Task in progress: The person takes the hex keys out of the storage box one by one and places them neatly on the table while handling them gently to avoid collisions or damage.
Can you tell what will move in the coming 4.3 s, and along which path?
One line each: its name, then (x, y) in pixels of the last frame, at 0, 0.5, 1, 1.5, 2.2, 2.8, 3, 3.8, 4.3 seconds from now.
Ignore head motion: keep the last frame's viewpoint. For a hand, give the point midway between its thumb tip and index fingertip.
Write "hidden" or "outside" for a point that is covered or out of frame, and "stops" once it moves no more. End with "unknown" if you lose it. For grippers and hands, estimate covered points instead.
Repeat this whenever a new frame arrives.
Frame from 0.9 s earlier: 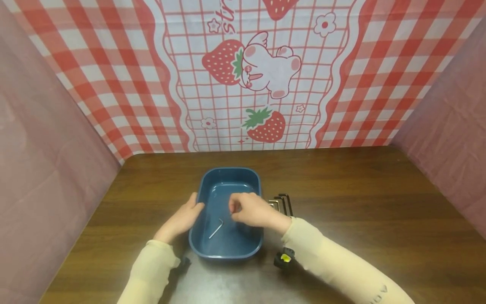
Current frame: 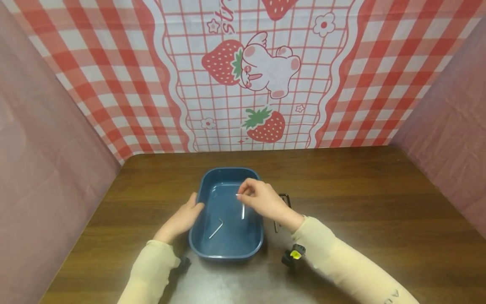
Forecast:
small silver hex key: (243, 208) (259, 201) (273, 196) (282, 195) (292, 195) (292, 199) stops
right hand: (243, 195) (257, 187) (271, 184) (282, 184) (291, 184) (293, 189) stops

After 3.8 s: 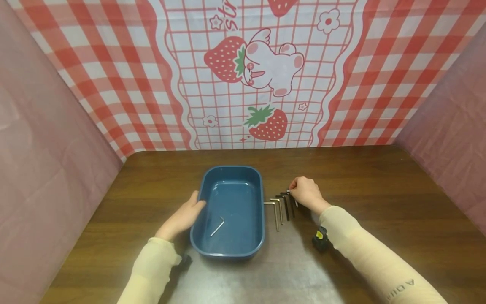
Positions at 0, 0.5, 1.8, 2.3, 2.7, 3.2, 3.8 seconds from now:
right hand: (296, 190) (296, 188) (266, 181) (241, 186) (236, 205) (231, 216) (230, 217)

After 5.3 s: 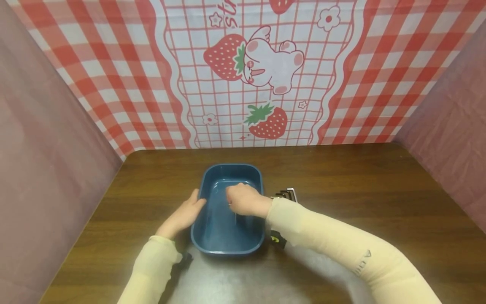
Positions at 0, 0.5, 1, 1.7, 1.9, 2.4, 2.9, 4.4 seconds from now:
thin silver hex key: (235, 216) (239, 194) (249, 190) (275, 184) (281, 187) (291, 186) (300, 192) (299, 194)
right hand: (237, 203) (241, 189) (250, 181) (273, 176) (279, 177) (291, 178) (299, 180) (300, 185)

